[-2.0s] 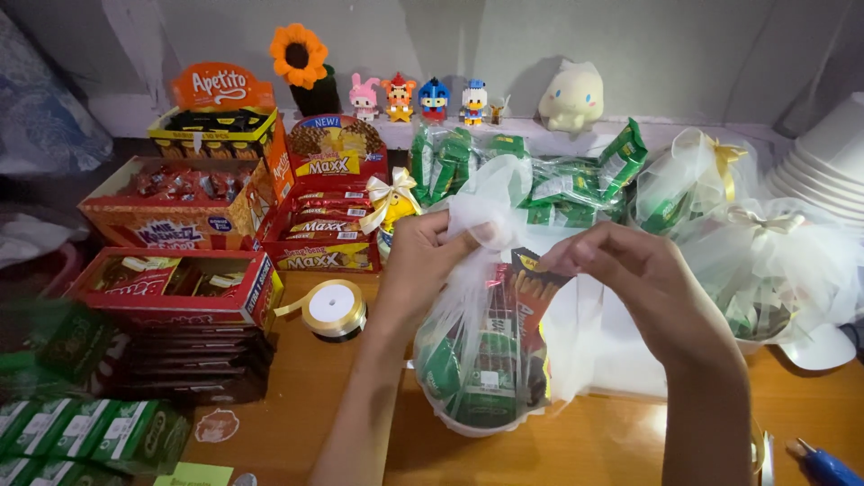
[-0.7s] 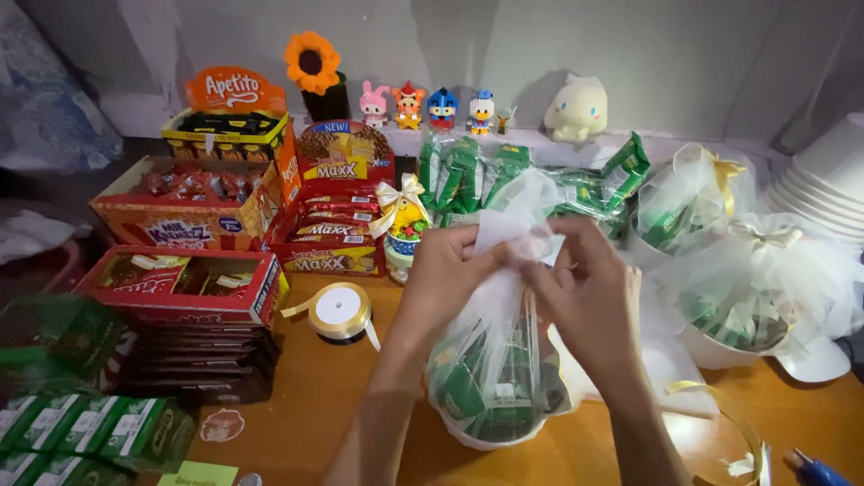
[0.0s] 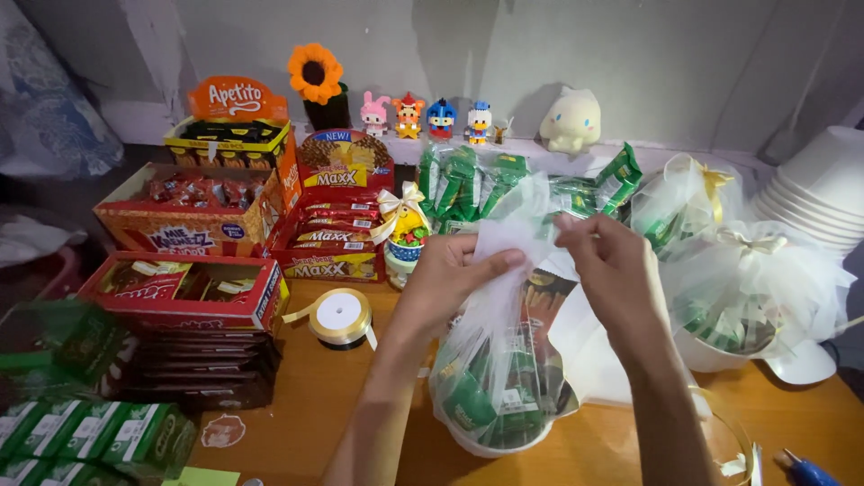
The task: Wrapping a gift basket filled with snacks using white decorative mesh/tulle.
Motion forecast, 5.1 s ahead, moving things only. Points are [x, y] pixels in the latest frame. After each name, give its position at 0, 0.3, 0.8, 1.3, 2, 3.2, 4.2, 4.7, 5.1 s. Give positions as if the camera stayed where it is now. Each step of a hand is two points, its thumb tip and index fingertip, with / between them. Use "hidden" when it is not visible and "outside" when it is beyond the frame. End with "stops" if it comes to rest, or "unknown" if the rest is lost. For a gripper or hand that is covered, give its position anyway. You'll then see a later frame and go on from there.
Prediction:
left hand: [518, 256]/[520, 259] [513, 251]/[515, 255] [518, 248]/[517, 248] [523, 262]/[509, 255] [532, 286]/[535, 271] [526, 278]/[522, 288] [515, 261]/[524, 269] stops
right hand: [562, 227]/[559, 246] [556, 296]/[559, 296] [541, 292]/[536, 302] [536, 254]/[522, 254] [527, 256]/[515, 246] [519, 252]/[521, 246] [584, 254]/[562, 267] [612, 274]/[602, 275] [630, 262]/[616, 295]

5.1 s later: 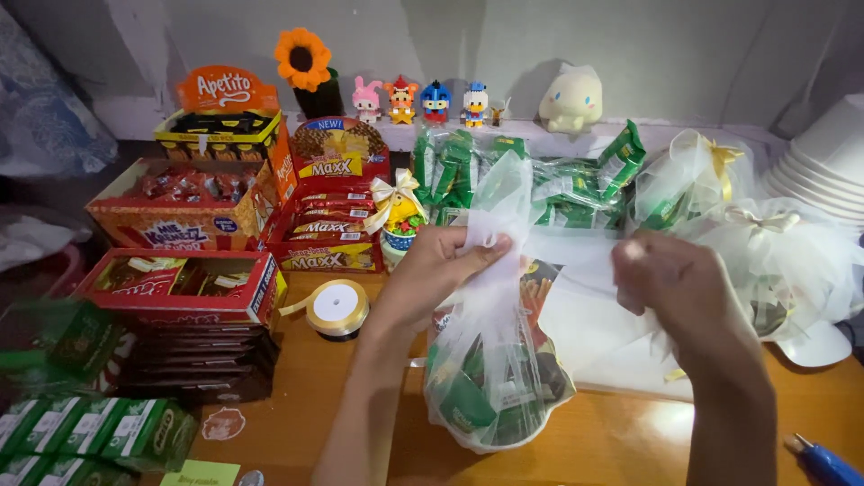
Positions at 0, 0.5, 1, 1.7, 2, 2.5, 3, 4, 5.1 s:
left hand: [505, 243]/[513, 258] [512, 248]/[517, 264] [508, 247]/[518, 258] [511, 252]/[514, 261] [505, 247]/[515, 254] [501, 248]/[512, 258] [498, 242]/[502, 272] [519, 249]/[519, 279] [514, 245]/[530, 257]
right hand: [628, 246]/[614, 280] [634, 226]/[611, 261] [590, 271]/[578, 275] [554, 237]/[525, 258] [534, 237]/[502, 247] [540, 234]/[506, 254] [536, 225]/[508, 248] [528, 232]/[510, 232] [573, 272]/[565, 269]

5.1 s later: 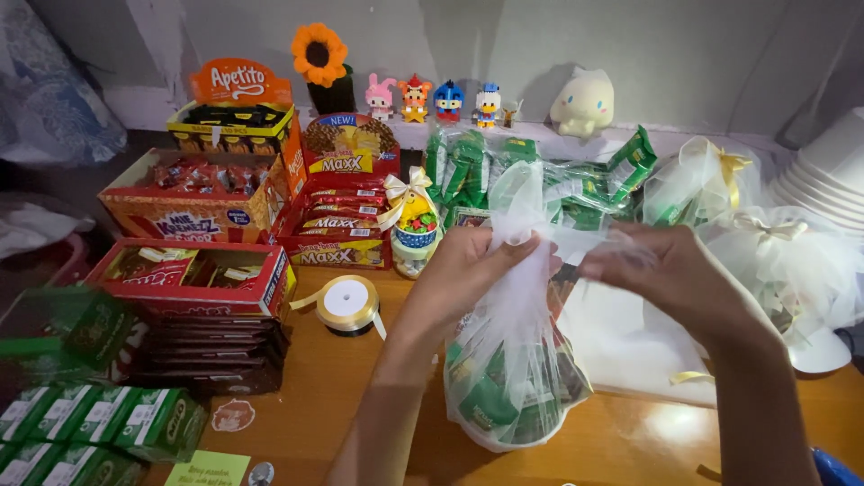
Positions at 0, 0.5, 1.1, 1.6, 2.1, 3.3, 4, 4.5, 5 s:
white basket filled with snacks: [514, 383] [514, 383] [505, 387] [497, 412] [485, 393] [484, 390] stops
left hand: [535, 238]/[549, 251] [532, 244]/[546, 261] [530, 243]/[539, 263] [542, 279]/[542, 289] [535, 250]/[545, 257] [521, 247]/[522, 268] [523, 241]/[539, 255] [539, 254]/[533, 279] [520, 248]/[531, 260]
right hand: [593, 267]/[583, 265] [603, 276]/[593, 285] [596, 258]/[602, 285] [514, 336]/[518, 341] [597, 302]/[617, 331] [558, 253]/[548, 267] [563, 248]/[544, 241] [560, 237]/[541, 243] [585, 262]/[574, 285]

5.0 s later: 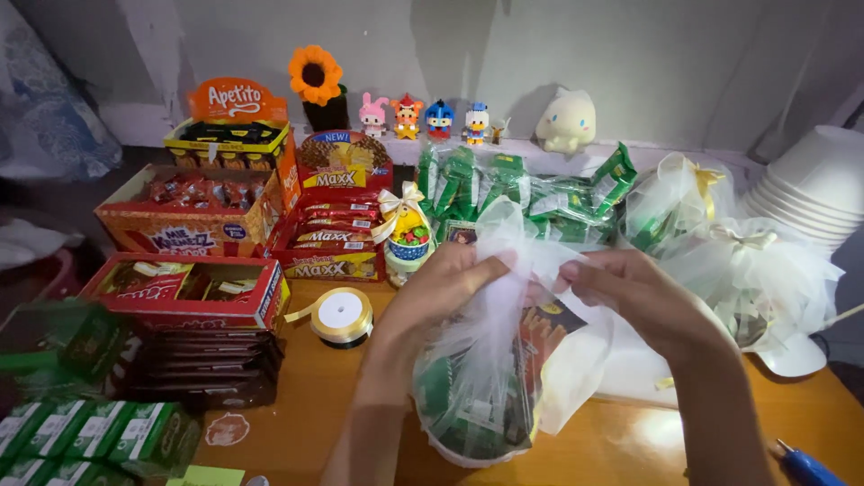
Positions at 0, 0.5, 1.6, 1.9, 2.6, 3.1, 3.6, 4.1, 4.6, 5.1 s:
left hand: [509, 260]/[520, 272] [505, 261]/[523, 267] [516, 263]/[515, 288] [506, 258]/[512, 279] [520, 291]/[516, 288] [507, 286]/[515, 292] [506, 281]/[514, 284] [513, 273]/[507, 288] [502, 279]/[513, 279] [510, 273]/[517, 277]
right hand: [572, 273]/[562, 295] [609, 212]/[569, 248] [558, 285]/[522, 305] [539, 276]/[503, 283] [538, 255]/[500, 257] [542, 305]/[539, 266] [505, 349]/[518, 242] [500, 212]/[507, 221] [512, 320]/[532, 221] [496, 221]/[500, 233]

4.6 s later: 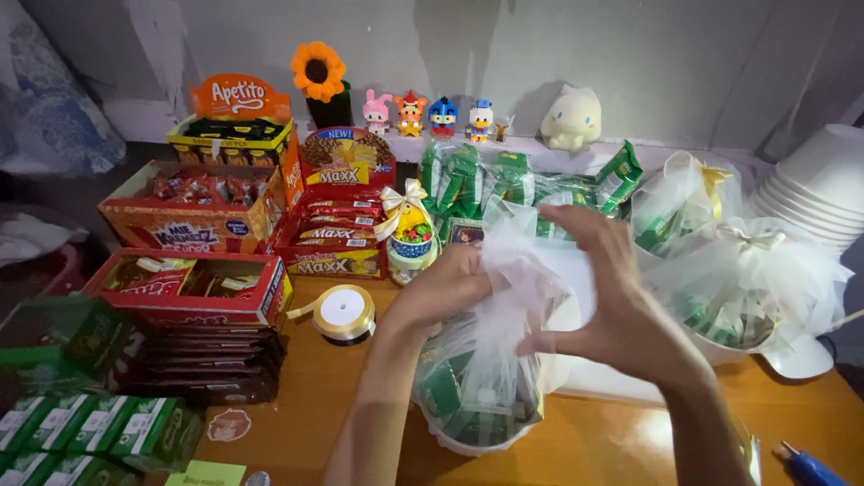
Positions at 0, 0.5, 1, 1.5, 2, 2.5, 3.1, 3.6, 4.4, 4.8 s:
left hand: [513, 280]/[524, 280] [522, 275]/[528, 279] [520, 273]/[528, 271] [522, 277]/[528, 287] [522, 271]/[533, 268] [523, 269]/[533, 274] [524, 266]/[530, 272] [520, 269]/[531, 272] [527, 273]/[532, 276] [527, 273]/[529, 282]
right hand: [526, 323]/[547, 221] [506, 221]/[510, 233] [548, 219]/[541, 214] [508, 264]/[483, 245] [584, 252]/[578, 246] [596, 314]/[584, 314] [589, 286]/[575, 328] [611, 307]/[607, 310] [578, 275]/[566, 307] [564, 270]/[553, 319]

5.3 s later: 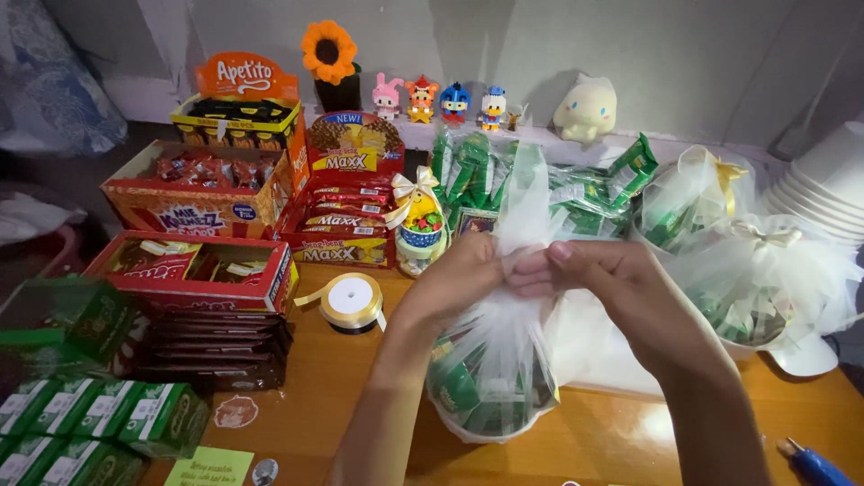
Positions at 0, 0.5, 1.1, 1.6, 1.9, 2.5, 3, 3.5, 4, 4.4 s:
left hand: [527, 261]/[532, 276] [524, 228]/[536, 263] [540, 293]/[543, 272] [547, 290]/[550, 274] [534, 289]/[537, 268] [519, 296]/[521, 274] [527, 290]/[542, 269] [527, 284]/[532, 267] [523, 280]/[532, 271] [525, 287]/[538, 260]
right hand: [555, 252]/[520, 268] [562, 235]/[525, 252] [556, 234]/[523, 254] [599, 199]/[593, 183] [523, 342]/[547, 243] [587, 173]/[570, 172] [530, 450]/[505, 402] [533, 217]/[523, 200] [545, 290]/[546, 257] [596, 241]/[567, 249]

